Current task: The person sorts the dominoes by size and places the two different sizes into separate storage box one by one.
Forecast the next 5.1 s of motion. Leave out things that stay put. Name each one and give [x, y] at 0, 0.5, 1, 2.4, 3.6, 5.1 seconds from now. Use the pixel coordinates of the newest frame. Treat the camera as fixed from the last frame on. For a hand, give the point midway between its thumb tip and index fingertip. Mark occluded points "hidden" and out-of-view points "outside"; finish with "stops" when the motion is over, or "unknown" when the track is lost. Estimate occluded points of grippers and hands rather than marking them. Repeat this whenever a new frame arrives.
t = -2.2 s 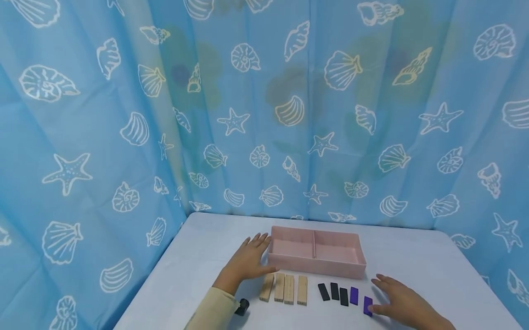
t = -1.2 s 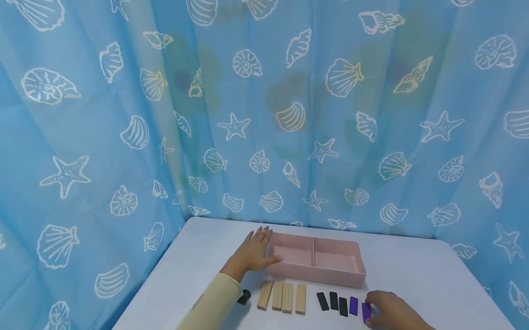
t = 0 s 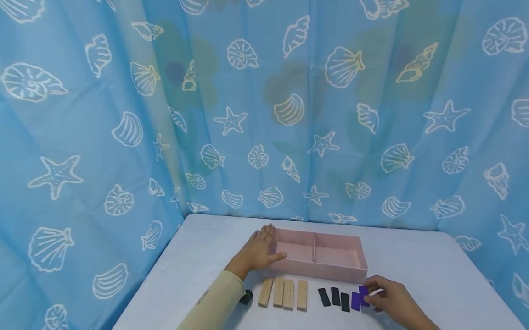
purple domino: [364, 295] [353, 271] [345, 251] [320, 253] stops
right hand: [362, 289] [354, 262] [346, 246] [323, 247] [321, 253] [325, 243]

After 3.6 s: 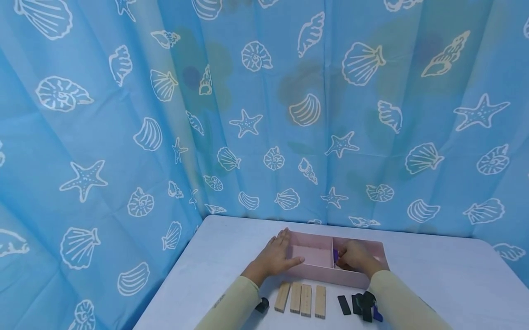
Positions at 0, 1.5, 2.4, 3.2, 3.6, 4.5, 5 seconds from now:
right hand: [340, 258] [345, 247] [363, 258] [382, 279] [382, 293] [379, 302] [377, 304]

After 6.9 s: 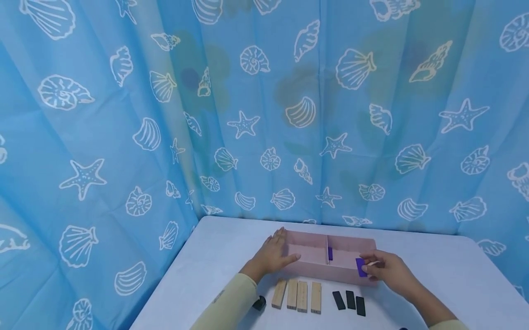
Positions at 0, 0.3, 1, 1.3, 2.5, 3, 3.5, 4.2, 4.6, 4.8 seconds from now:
purple domino: [362, 268] [356, 258] [343, 252] [341, 254] [337, 255] stops
right hand: [361, 258] [356, 249] [344, 243] [343, 246] [341, 255] [339, 256] [340, 256] [346, 251] [347, 248] [349, 248]

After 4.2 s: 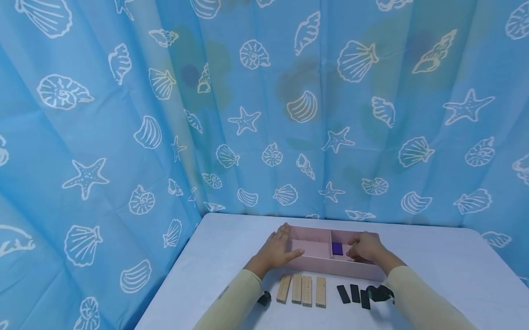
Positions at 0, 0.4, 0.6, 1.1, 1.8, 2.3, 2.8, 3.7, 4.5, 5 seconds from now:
black domino: [365, 300] [365, 300] [365, 300] [365, 300] [365, 300] [365, 300] [365, 300] [365, 299] [370, 292] [368, 271]
right hand: [349, 245] [351, 242] [352, 242] [361, 245] [365, 261] [367, 274] [365, 284] [362, 291] [368, 281] [367, 262]

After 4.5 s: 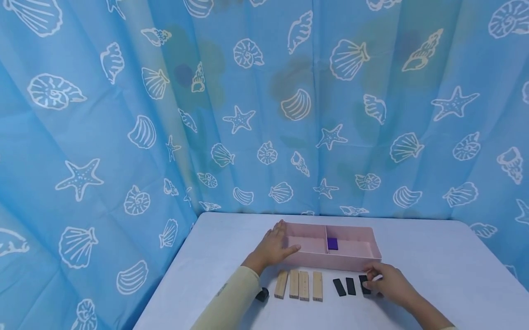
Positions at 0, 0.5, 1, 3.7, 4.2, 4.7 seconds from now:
black domino: [365, 284] [363, 264] [351, 244] hidden [340, 244] [341, 244]
right hand: [363, 274] [361, 255] [353, 237] unknown

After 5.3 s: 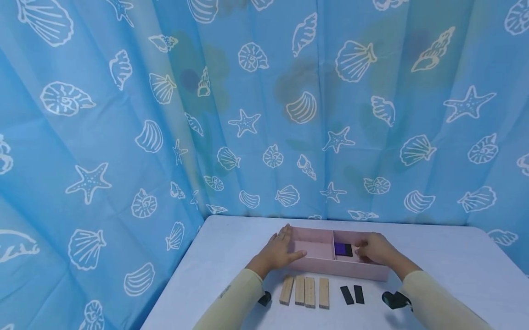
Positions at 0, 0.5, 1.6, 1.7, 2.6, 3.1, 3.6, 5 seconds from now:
black domino: [359, 294] [359, 294] [359, 294] [359, 294] [359, 293] [359, 293] [357, 295] [358, 254]
right hand: [357, 245] [364, 243] [367, 271] [365, 276] [357, 287] [357, 288] [358, 287] [360, 247]

